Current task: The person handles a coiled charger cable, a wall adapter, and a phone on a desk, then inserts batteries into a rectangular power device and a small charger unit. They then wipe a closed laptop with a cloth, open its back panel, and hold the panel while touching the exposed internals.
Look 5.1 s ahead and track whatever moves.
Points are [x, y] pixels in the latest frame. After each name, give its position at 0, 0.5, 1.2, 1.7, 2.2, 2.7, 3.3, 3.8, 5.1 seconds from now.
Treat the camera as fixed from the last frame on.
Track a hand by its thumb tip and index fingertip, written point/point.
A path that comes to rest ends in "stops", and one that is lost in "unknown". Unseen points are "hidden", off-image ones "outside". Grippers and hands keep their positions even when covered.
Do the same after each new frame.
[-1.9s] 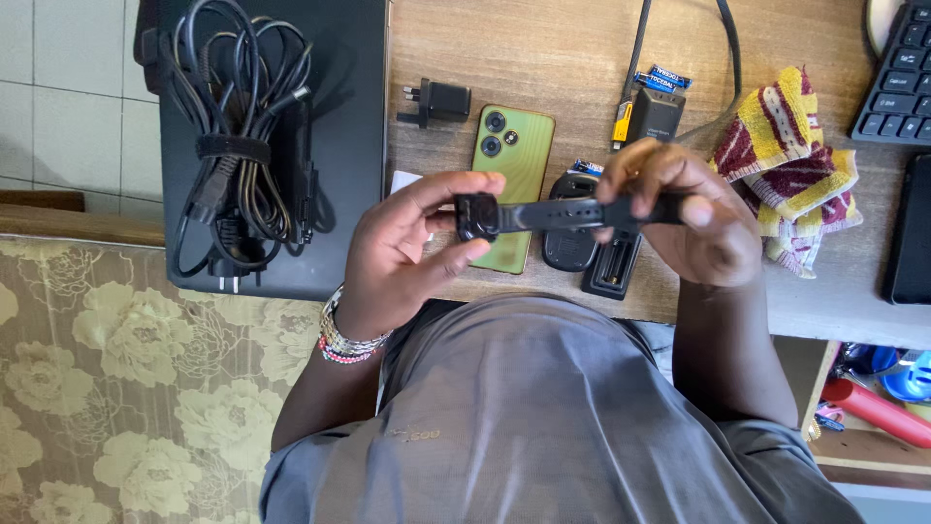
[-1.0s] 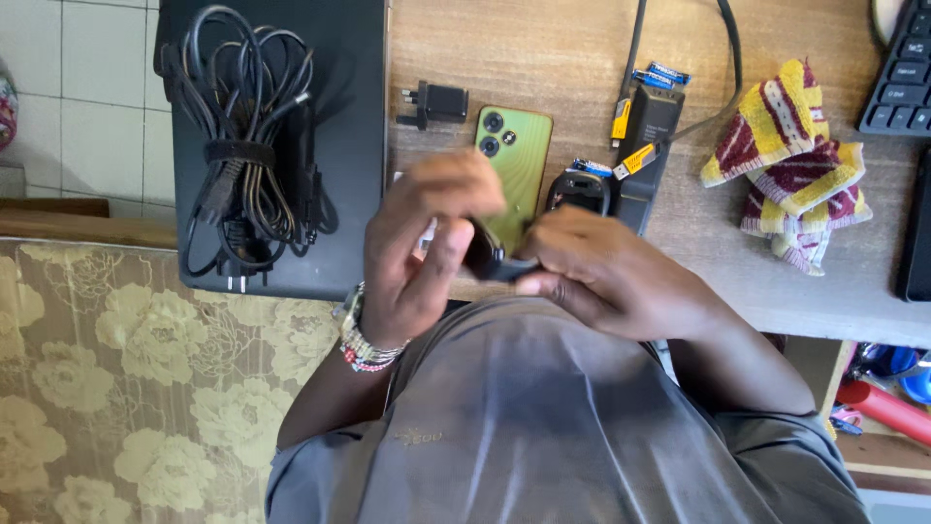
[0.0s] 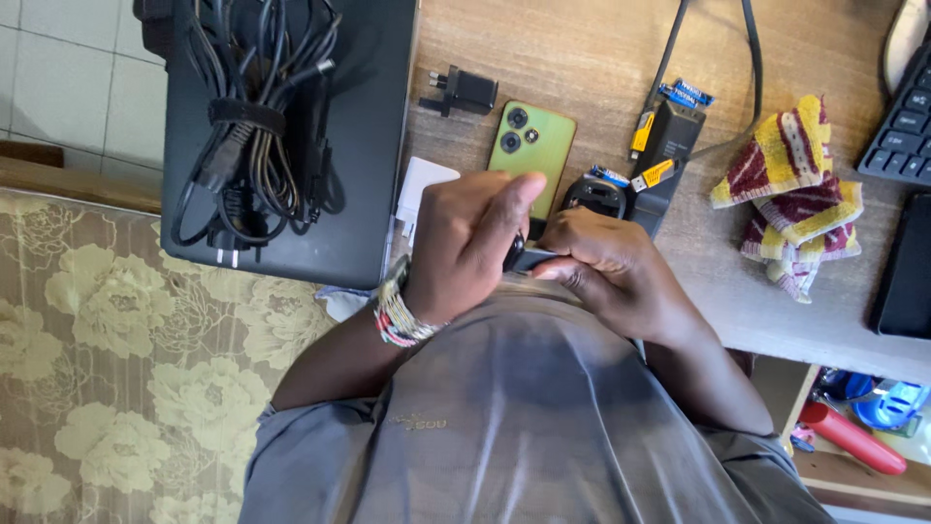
black smartwatch: [518, 253] [525, 257] [537, 239] [528, 230] [542, 269] [553, 278] [537, 268] [546, 286] [551, 279]
left hand: [529, 180]/[517, 224] [541, 186]/[532, 215] [541, 260]/[551, 233] [547, 246]/[539, 210] [549, 302]/[552, 275] [571, 290]/[573, 293] [525, 275]/[547, 278] [524, 283]/[549, 290] [551, 281]/[567, 292]
right hand: [541, 275]/[550, 263] [554, 275]/[558, 256] [587, 222]/[581, 210] [622, 222]/[624, 207] [653, 296]/[648, 246] [607, 290]/[624, 301] [662, 187]/[637, 263] [689, 234]/[658, 283] [623, 266]/[623, 288]

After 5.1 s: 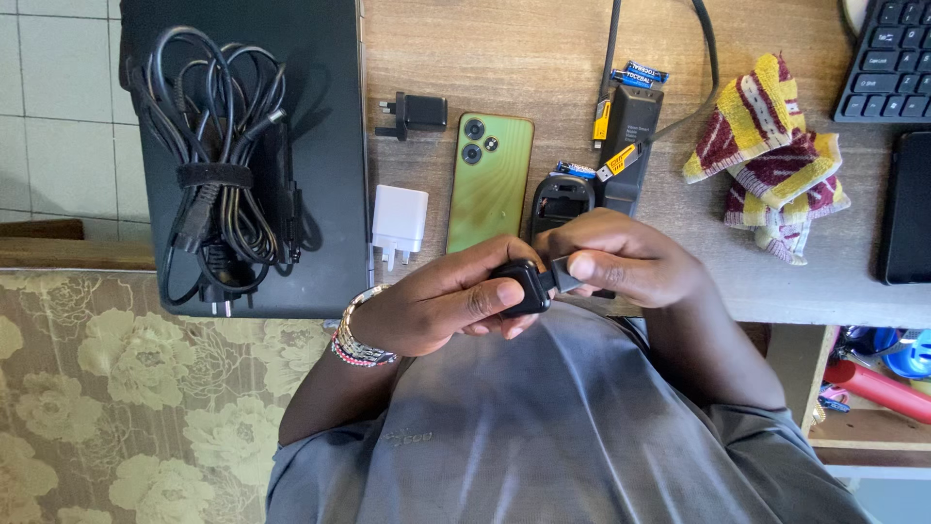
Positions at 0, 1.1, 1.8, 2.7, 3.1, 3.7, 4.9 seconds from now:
black smartwatch: [519, 287] [490, 251] [571, 196] [513, 243] [513, 240] [725, 185] [588, 220]
black wall adapter: [419, 112] [419, 112] [419, 112] [419, 112] [419, 112] [419, 112] [485, 179]
left hand: [513, 290]/[537, 298] [463, 227]/[530, 222] [491, 233]/[475, 204] [519, 260]/[512, 223] [524, 270]/[520, 233] [539, 252]/[528, 239] [502, 209]/[498, 153]
right hand: [585, 265]/[599, 285] [576, 239]/[548, 187] [584, 220]/[599, 182] [571, 249]/[554, 223] [575, 253]/[555, 229] [748, 201]/[742, 177] [587, 232]/[589, 205]

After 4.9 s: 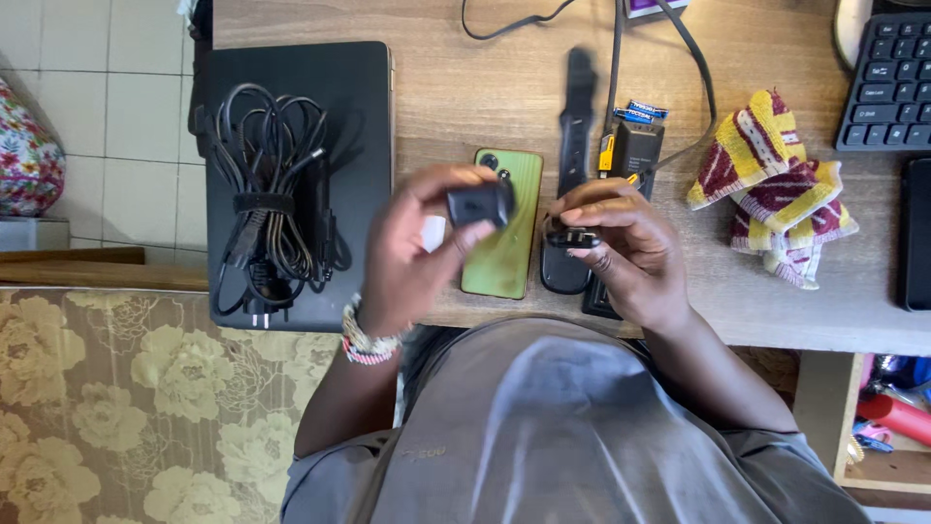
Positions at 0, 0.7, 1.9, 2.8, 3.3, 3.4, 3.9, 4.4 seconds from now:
black smartwatch: [573, 237] [586, 257] [576, 237] [560, 272] [550, 262] [549, 258] [553, 208] [527, 130]
black wall adapter: [480, 204] [512, 236] [478, 236] [504, 255] [504, 258] [498, 255] [486, 212] [493, 160]
left hand: [492, 228]/[483, 179] [495, 252]/[500, 222] [459, 262]/[457, 187] [489, 250]/[508, 208] [505, 261]/[507, 211] [497, 260]/[499, 213] [456, 234]/[489, 176] [506, 208]/[495, 145]
right hand: [574, 249]/[573, 223] [593, 261]/[578, 242] [595, 246]/[603, 217] [579, 279]/[573, 248] [565, 265]/[559, 238] [564, 261]/[558, 229] [566, 241]/[560, 186] [609, 186]/[600, 92]

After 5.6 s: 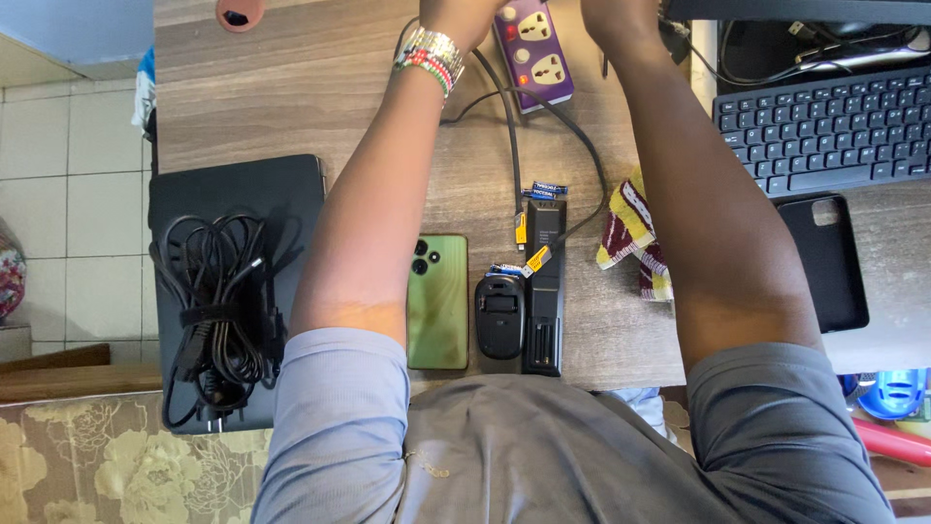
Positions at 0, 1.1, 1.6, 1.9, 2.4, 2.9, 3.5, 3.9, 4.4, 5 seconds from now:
white wall adapter: [346, 324] [346, 324] [346, 324] [346, 324] [346, 324] [346, 324] [346, 324] [357, 344] [392, 344] [435, 362]
purple power strip: [532, 47] [537, 47] [543, 45] [540, 41] [539, 40] [520, 79] hidden hidden hidden hidden
left hand: [514, 23]/[497, 11] [535, 27]/[514, 10] [522, 19]/[494, 3] [524, 26]/[503, 15] [525, 24]/[498, 15] [476, 97]/[462, 86] [379, 335]/[361, 291] [377, 379]/[358, 317] [411, 379]/[383, 333] [435, 370]/[404, 328]

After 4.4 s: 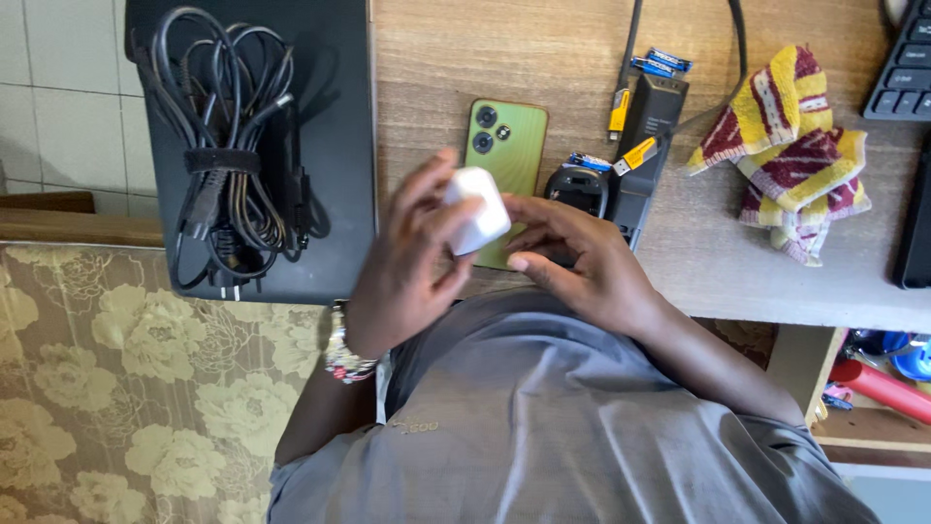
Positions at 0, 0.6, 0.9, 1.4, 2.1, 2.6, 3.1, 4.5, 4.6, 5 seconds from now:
white wall adapter: [476, 210] [531, 237] [532, 252] [525, 236] [498, 202] [455, 215] [435, 217] stops
black USB cable with yellow plugs: [634, 26] [634, 26] [634, 26] [634, 26] [634, 26] [634, 26] outside [637, 19] [634, 14] [620, 17]
left hand: [478, 255]/[472, 192] [507, 249]/[503, 188] [487, 255]/[502, 187] [518, 258]/[515, 187] [500, 225]/[490, 166] [453, 247]/[478, 172] [510, 262]/[523, 180] [552, 238]/[565, 209] [554, 253]/[571, 228] [566, 274]/[601, 238]
right hand: [516, 265]/[509, 204] [524, 272]/[532, 194] [526, 291]/[527, 213] [525, 272]/[531, 178] [553, 264]/[521, 224] [591, 243]/[575, 211] [671, 148]/[661, 124] [611, 207]/[600, 204] [630, 201]/[614, 197] [613, 237]/[598, 230]

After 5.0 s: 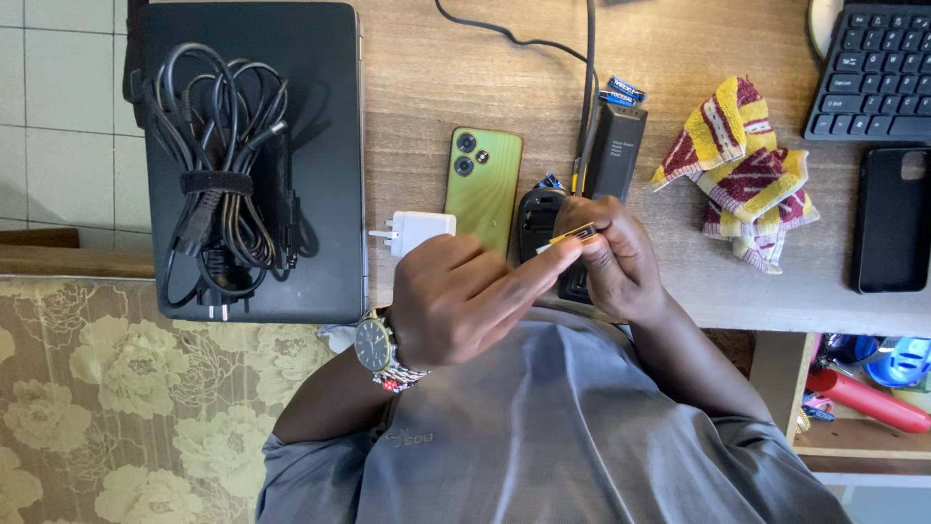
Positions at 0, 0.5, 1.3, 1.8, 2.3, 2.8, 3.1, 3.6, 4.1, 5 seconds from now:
black USB cable with yellow plugs: [575, 51] [582, 36] [595, 48] [583, 54] [585, 43] [548, 38] [521, 78] [477, 79] [470, 76] [458, 109]
left hand: [541, 282]/[568, 245] [539, 265]/[563, 223] [529, 201]/[532, 187] [576, 149]/[575, 154] [563, 158]/[571, 154] [570, 142]/[596, 125] [556, 186]/[576, 160] [465, 255]/[473, 227] [517, 299]/[536, 269] [527, 243]/[523, 210]
right hand: [585, 247]/[572, 242] [587, 242]/[573, 231] [720, 221]/[687, 212] [644, 219]/[667, 201] [710, 232]/[688, 210] [646, 211]/[662, 194] [563, 223]/[580, 181] [509, 248]/[504, 224] [510, 248]/[504, 221] [543, 248]/[554, 221]

